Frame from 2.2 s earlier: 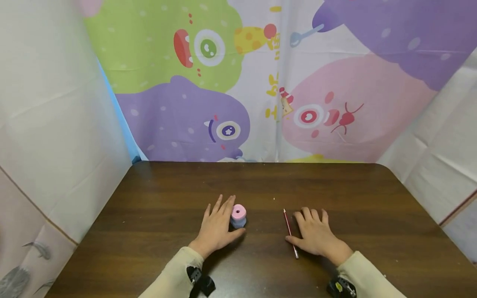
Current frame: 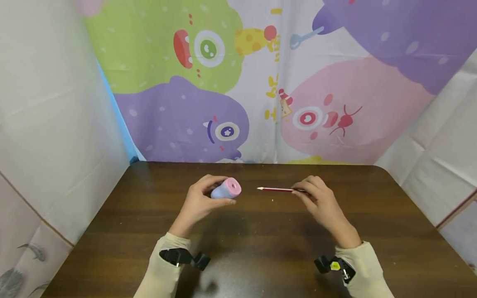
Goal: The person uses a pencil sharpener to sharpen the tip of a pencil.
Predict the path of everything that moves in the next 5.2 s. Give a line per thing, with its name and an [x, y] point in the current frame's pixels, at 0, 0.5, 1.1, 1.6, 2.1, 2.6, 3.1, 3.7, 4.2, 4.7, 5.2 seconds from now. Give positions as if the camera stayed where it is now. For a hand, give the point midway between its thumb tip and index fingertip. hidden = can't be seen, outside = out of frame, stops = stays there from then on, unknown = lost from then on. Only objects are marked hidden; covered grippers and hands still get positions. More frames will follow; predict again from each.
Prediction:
blue and pink pencil sharpener: [227, 190] [233, 197] [239, 203] [240, 200] [240, 203] [238, 205] [239, 206] [243, 209] [246, 213] [244, 212] [242, 208]
red pencil: [285, 190] [279, 193] [268, 201] [268, 199] [265, 202] [264, 204] [264, 205] [267, 210] [271, 215] [269, 215] [267, 208]
left hand: [230, 189] [235, 198] [242, 203] [242, 199] [241, 201] [241, 203] [242, 203] [245, 206] [249, 211] [247, 210] [245, 205]
right hand: [288, 189] [284, 191] [273, 199] [273, 198] [271, 200] [267, 201] [268, 201] [271, 207] [274, 213] [271, 209] [270, 204]

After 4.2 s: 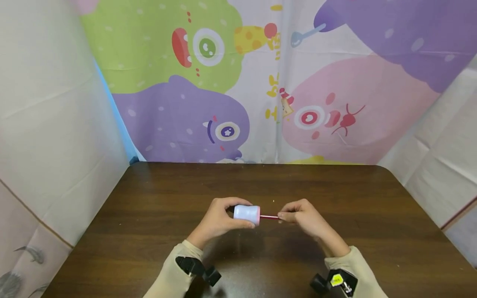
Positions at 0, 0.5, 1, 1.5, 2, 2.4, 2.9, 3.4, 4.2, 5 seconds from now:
right hand: [274, 214] [272, 211] [271, 206] [269, 209] [271, 217] [268, 208] [266, 215] [266, 212] [268, 211] [265, 213]

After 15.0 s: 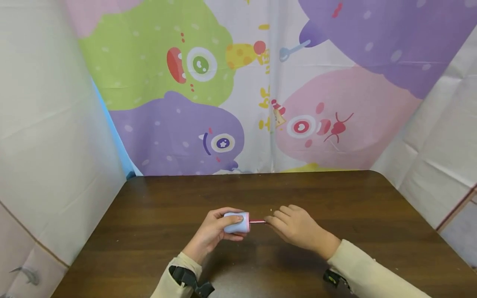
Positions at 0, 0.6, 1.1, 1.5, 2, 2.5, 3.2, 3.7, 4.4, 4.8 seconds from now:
right hand: [263, 217] [260, 220] [262, 223] [261, 221] [262, 221] [259, 222] [264, 220] [257, 219] [253, 223] [257, 222]

